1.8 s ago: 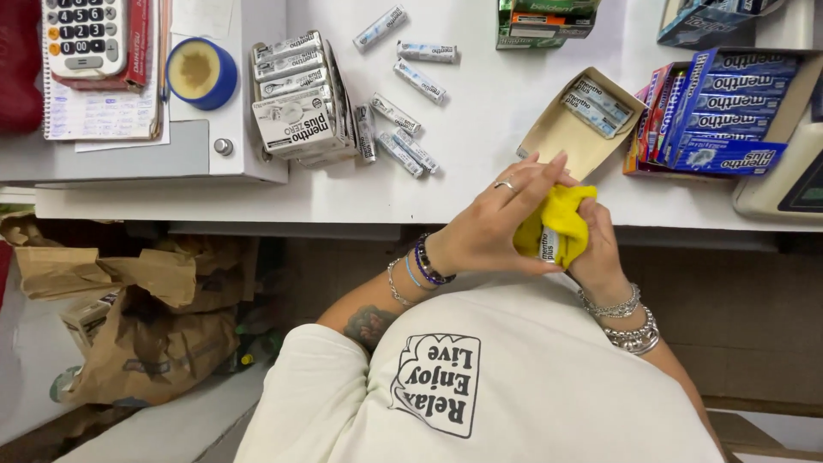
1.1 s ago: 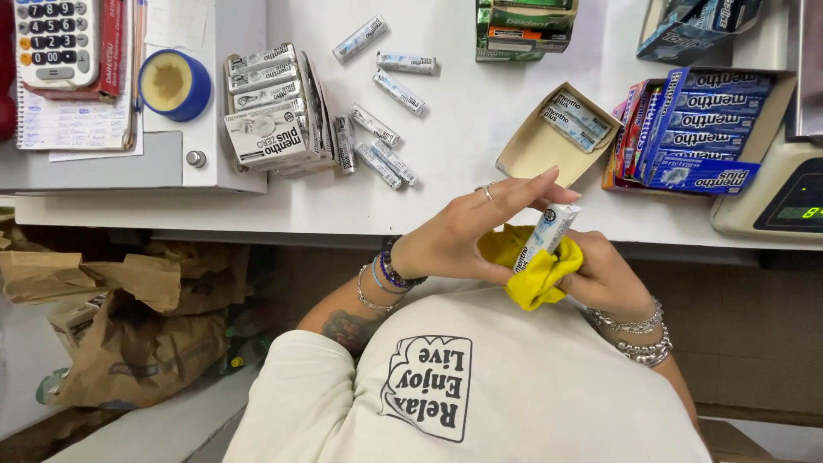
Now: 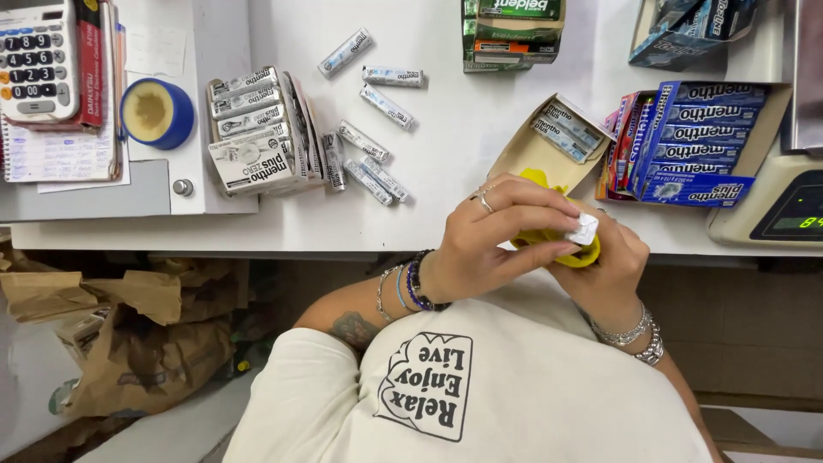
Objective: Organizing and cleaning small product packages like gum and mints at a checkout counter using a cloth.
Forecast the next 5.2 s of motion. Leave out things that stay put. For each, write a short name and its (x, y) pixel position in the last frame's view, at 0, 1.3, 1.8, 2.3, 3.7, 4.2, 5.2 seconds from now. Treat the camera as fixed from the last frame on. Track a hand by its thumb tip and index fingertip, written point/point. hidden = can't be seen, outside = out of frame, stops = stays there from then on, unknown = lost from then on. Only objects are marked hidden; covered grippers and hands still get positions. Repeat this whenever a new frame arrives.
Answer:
yellow cloth: (561, 242) (555, 266) (545, 267) (538, 269) (522, 261) (524, 264) (534, 268)
pale blue Mentho Plus roll: (581, 233) (555, 233) (540, 229) (535, 231) (544, 240) (550, 248) (518, 219)
left hand: (569, 246)/(570, 224) (536, 219)/(537, 233) (521, 210)/(526, 215) (515, 198)/(521, 211) (434, 139)/(442, 141) (412, 149)/(430, 124) (520, 215)/(530, 174)
right hand: (544, 235)/(569, 207) (531, 267)/(554, 243) (529, 272)/(537, 255) (525, 273)/(531, 261) (519, 279)/(540, 252) (522, 283)/(536, 253) (542, 255)/(526, 266)

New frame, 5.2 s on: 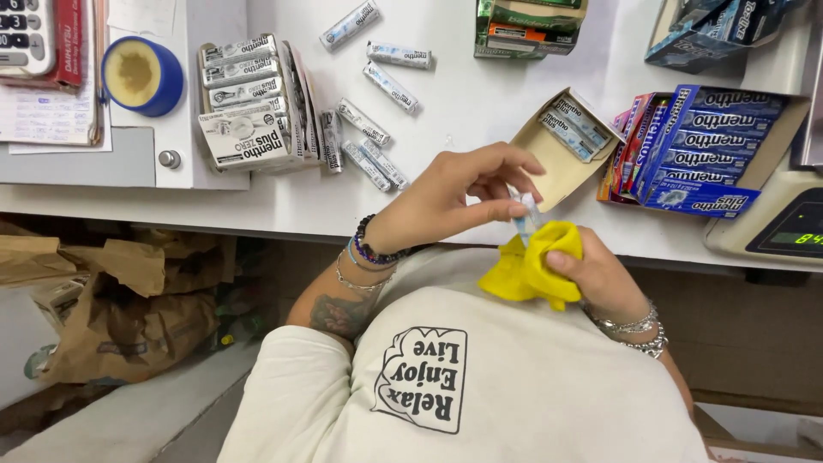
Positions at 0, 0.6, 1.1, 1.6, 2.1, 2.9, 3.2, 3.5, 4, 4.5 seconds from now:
yellow cloth: (535, 266) (573, 259) (571, 259) (570, 259) (570, 259) (571, 248) (567, 232) (548, 211) (561, 184) (575, 221)
pale blue Mentho Plus roll: (525, 216) (553, 162) (552, 163) (566, 149) (554, 171) (558, 144) stops
pale blue Mentho Plus roll: (391, 86) (391, 86) (391, 86) (391, 86) (391, 86) (391, 86) (391, 86) (400, 87) (472, 134) (550, 255)
left hand: (529, 213)/(544, 171) (514, 157)/(530, 159) (521, 153)/(532, 150) (548, 162)/(565, 136) (555, 162)/(551, 145) (524, 134)/(538, 118) (449, 133)/(430, 119) (423, 100)/(379, 69) (500, 175)/(439, 64) (556, 277)/(551, 196)
right hand: (545, 254)/(526, 263) (576, 241)/(567, 246) (571, 240)/(560, 246) (570, 243)/(557, 247) (571, 242)/(557, 246) (618, 228)/(586, 217) (608, 222)/(558, 223) (614, 191)/(541, 178) (598, 221)/(591, 145) (580, 197)/(562, 195)

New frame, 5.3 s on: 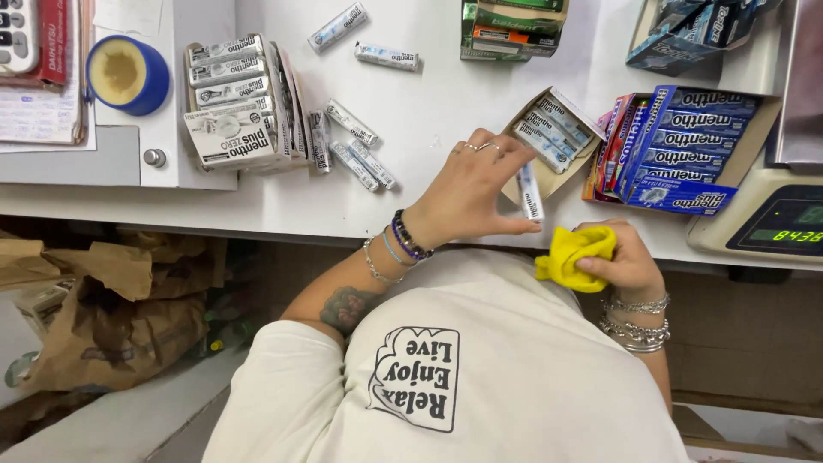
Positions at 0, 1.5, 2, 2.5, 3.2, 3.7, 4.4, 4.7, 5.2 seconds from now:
yellow cloth: (576, 256) (584, 246) (580, 246) (578, 247) (626, 237) (540, 190) (577, 237) (590, 240) (585, 245)
pale blue Mentho Plus roll: (529, 190) (533, 156) (537, 173) (534, 169) stops
pale blue Mentho Plus roll: (387, 57) (387, 57) (387, 57) (387, 57) (396, 62) (501, 219) (512, 189) (529, 191) (517, 194)
left hand: (538, 227)/(532, 155) (508, 138)/(555, 139) (529, 173)/(540, 167) (519, 157)/(529, 154) (422, 69)/(381, 54) (530, 225)/(534, 120) (519, 226)/(520, 162) (543, 217)/(518, 170) (506, 184)/(517, 180)
right hand: (571, 261)/(568, 261) (586, 247)/(579, 246) (580, 246)/(570, 241) (576, 247)/(568, 241) (598, 187)/(552, 210) (523, 185)/(527, 156) (583, 226)/(576, 221) (598, 238)/(585, 226) (593, 238)/(582, 232)

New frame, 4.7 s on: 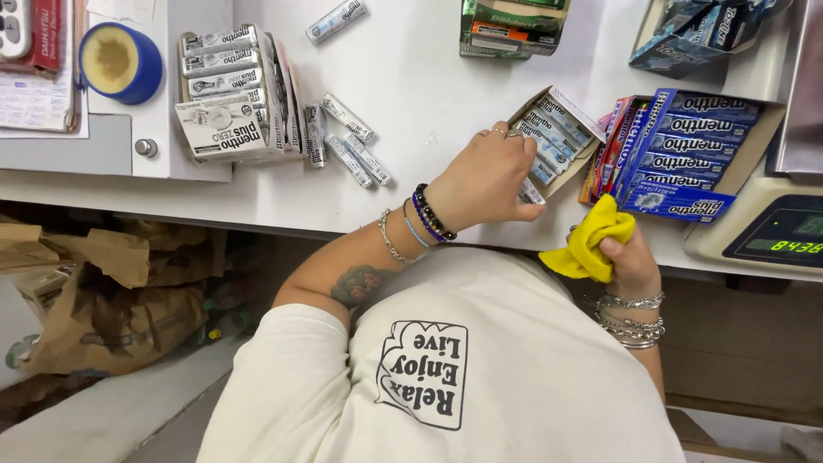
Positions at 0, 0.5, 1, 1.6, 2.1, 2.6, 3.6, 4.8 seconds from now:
yellow cloth: (589, 242) (584, 246) (583, 243) (587, 246) (589, 244) (603, 242) (591, 239) (548, 241)
pale blue Mentho Plus roll: (529, 189) (519, 191) (542, 167) (533, 180) (528, 183) (508, 176) stops
pale blue Mentho Plus roll: (348, 161) (348, 161) (348, 161) (348, 161) (348, 161) (348, 161) (377, 168) (503, 180)
left hand: (541, 216)/(518, 167) (506, 182)/(516, 177) (533, 173)/(542, 140) (517, 179)/(525, 159) (517, 175)/(520, 176) (322, 164)/(339, 163) (394, 191)/(363, 140) (523, 220)/(508, 128)
right hand: (597, 239)/(585, 227) (592, 239)/(582, 233) (591, 238)/(583, 229) (592, 239)/(585, 233) (598, 245)/(586, 233) (619, 243)/(604, 222) (600, 243)/(580, 187) (555, 236)/(542, 225)

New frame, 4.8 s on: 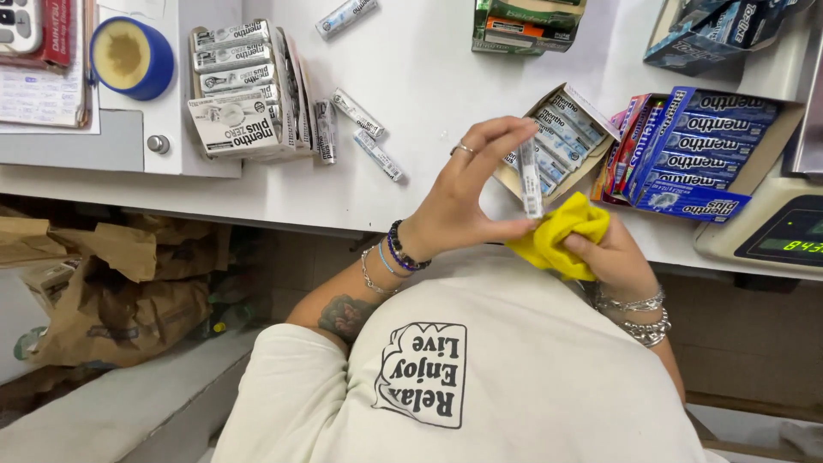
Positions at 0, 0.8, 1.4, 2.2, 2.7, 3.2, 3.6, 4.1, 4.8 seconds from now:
yellow cloth: (562, 237) (599, 238) (595, 240) (604, 243) (619, 231) (590, 186) (579, 237) (581, 246) (584, 244)
pale blue Mentho Plus roll: (530, 177) (520, 164) (542, 185) (506, 185) stops
pale blue Mentho Plus roll: (379, 156) (379, 156) (379, 156) (379, 156) (392, 158) (547, 224) (547, 163) (574, 103) (560, 108)
left hand: (541, 217)/(531, 123) (520, 197)/(544, 131) (535, 196)/(552, 177) (470, 162)/(462, 135) (419, 181)/(379, 126) (555, 246)/(580, 158) (556, 209)/(558, 130) (528, 155)/(575, 132) (543, 110)/(553, 128)
right hand: (569, 232)/(556, 220) (608, 243)/(596, 228) (602, 244)/(592, 229) (612, 248)/(602, 229) (636, 210)/(609, 194) (564, 190)/(564, 162) (577, 233)/(572, 226) (584, 246)/(581, 240) (597, 249)/(577, 232)

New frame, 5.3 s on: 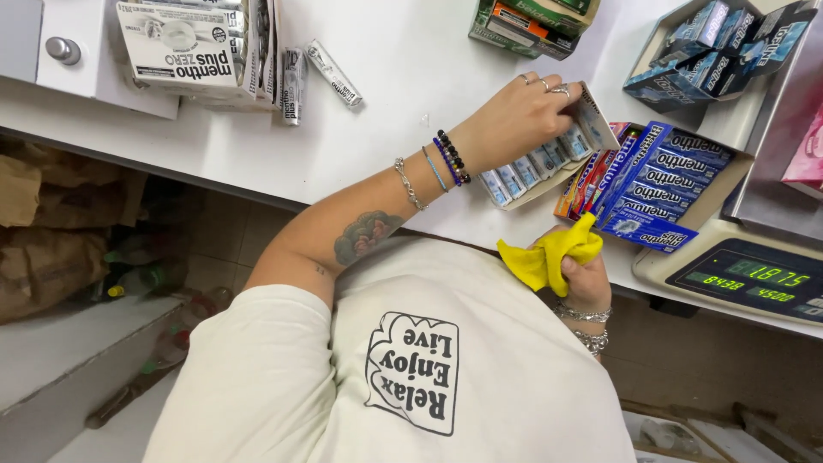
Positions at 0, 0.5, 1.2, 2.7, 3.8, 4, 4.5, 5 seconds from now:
open cardboard mint display box: (547, 152) (547, 152) (547, 152) (529, 132) (529, 133) (527, 135) (543, 141) (538, 147)
left hand: (550, 117)/(548, 128) (485, 178)/(497, 171) (505, 179)/(513, 177) (512, 190)/(528, 188) (500, 195)/(523, 193) (503, 199)/(524, 195) (488, 186)/(518, 157) (549, 141)/(564, 142)
right hand: (563, 261)/(545, 242) (568, 261)/(559, 246) (567, 261)/(560, 247) (569, 262)/(563, 245) (572, 262)/(564, 247) (573, 262)/(564, 247) stops

